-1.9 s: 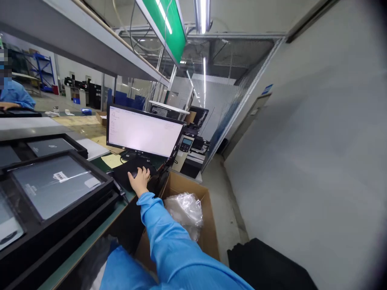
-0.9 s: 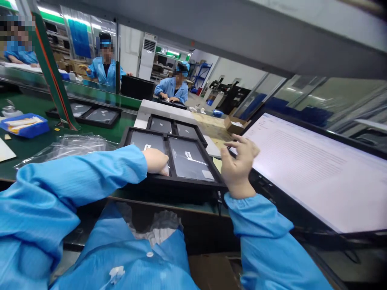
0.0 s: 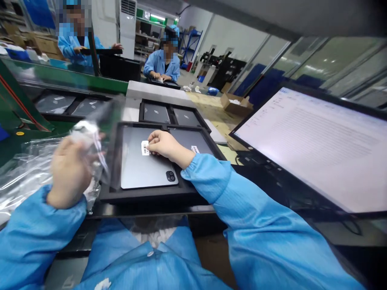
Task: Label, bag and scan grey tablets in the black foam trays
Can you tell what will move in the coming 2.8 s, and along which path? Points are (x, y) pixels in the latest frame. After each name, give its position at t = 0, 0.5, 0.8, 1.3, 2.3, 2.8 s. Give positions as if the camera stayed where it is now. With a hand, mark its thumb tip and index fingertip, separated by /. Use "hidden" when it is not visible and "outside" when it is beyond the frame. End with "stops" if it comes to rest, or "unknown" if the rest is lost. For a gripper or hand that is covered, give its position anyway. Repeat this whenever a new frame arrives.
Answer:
grey tablet: (147, 158) (147, 158) (147, 158) (147, 158) (156, 154) (155, 139)
clear plastic film: (97, 143) (72, 155) (59, 162) (71, 148) hidden hidden
white barcode label: (146, 148) (147, 148) (147, 149) (154, 143) hidden hidden
right hand: (149, 150)/(149, 142) (150, 151)/(148, 141) (150, 152)/(148, 142) (156, 146)/(156, 136) unknown

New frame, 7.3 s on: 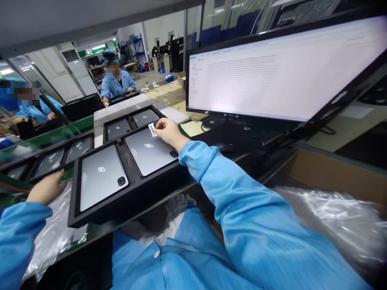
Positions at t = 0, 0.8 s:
clear plastic film: (53, 217) (32, 234)
white barcode label: (152, 129) (162, 123)
left hand: (71, 177)/(70, 176) (178, 150)/(174, 148)
right hand: (154, 130)/(157, 129) (161, 124)/(166, 123)

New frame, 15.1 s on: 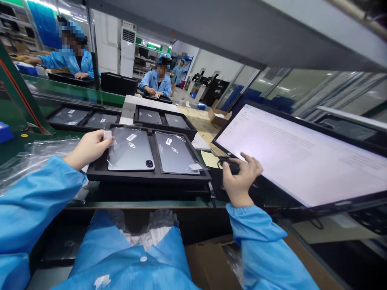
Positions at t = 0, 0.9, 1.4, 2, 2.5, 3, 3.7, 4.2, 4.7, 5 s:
grey tablet: (131, 150) (131, 150) (131, 150) (131, 150) (131, 150) (131, 150) (131, 150) (139, 144) (152, 139) (149, 146)
clear plastic film: (128, 149) (112, 133) (70, 129) (73, 147) (70, 150) stops
white barcode label: (131, 137) (130, 134) (132, 135) (130, 141) (130, 141) (130, 142) (146, 128) (161, 127) (144, 142) hidden
left hand: (115, 138)/(113, 142) (107, 141)/(113, 142) (47, 141)/(53, 129) (82, 174)/(82, 164) (80, 175)/(80, 164) (80, 174)/(80, 164) (113, 148)/(114, 133) (161, 153)/(152, 157) (154, 126)/(148, 135) (157, 149)/(150, 151)
right hand: (222, 164)/(226, 162) (130, 135)/(132, 137) (131, 139)/(134, 140) (128, 146)/(132, 146) (129, 146)/(132, 146) (131, 146)/(132, 146) (143, 132)/(145, 132) (158, 128)/(157, 130) (141, 143)/(144, 144) (168, 115)/(166, 119)

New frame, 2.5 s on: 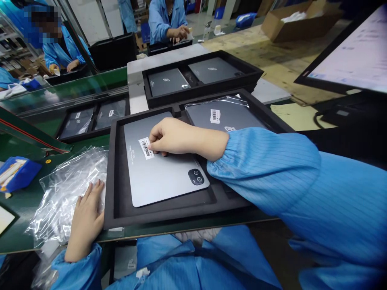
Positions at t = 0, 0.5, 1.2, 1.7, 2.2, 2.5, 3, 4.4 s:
grey tablet: (164, 161) (164, 161) (164, 161) (163, 155) (195, 170) (190, 174) (250, 219) (250, 219)
white barcode label: (146, 148) (147, 149) (165, 117) (192, 100) (171, 142) hidden hidden hidden
clear plastic film: (224, 115) (224, 115) (224, 115) (224, 115) (224, 115) (224, 115) (205, 118) (186, 108)
left hand: (106, 201)/(103, 184) (105, 201)/(103, 184) (121, 184)/(115, 149) (214, 163)/(191, 163) (197, 133)/(176, 139) (202, 157)/(185, 155) (267, 170)/(268, 140) (177, 117)/(171, 93)
right hand: (149, 152)/(153, 152) (151, 150)/(153, 152) (163, 122)/(166, 122) (185, 103)/(186, 108) (165, 143)/(170, 144) (201, 68)/(199, 80) (272, 27)/(268, 34) (221, 94)/(223, 98)

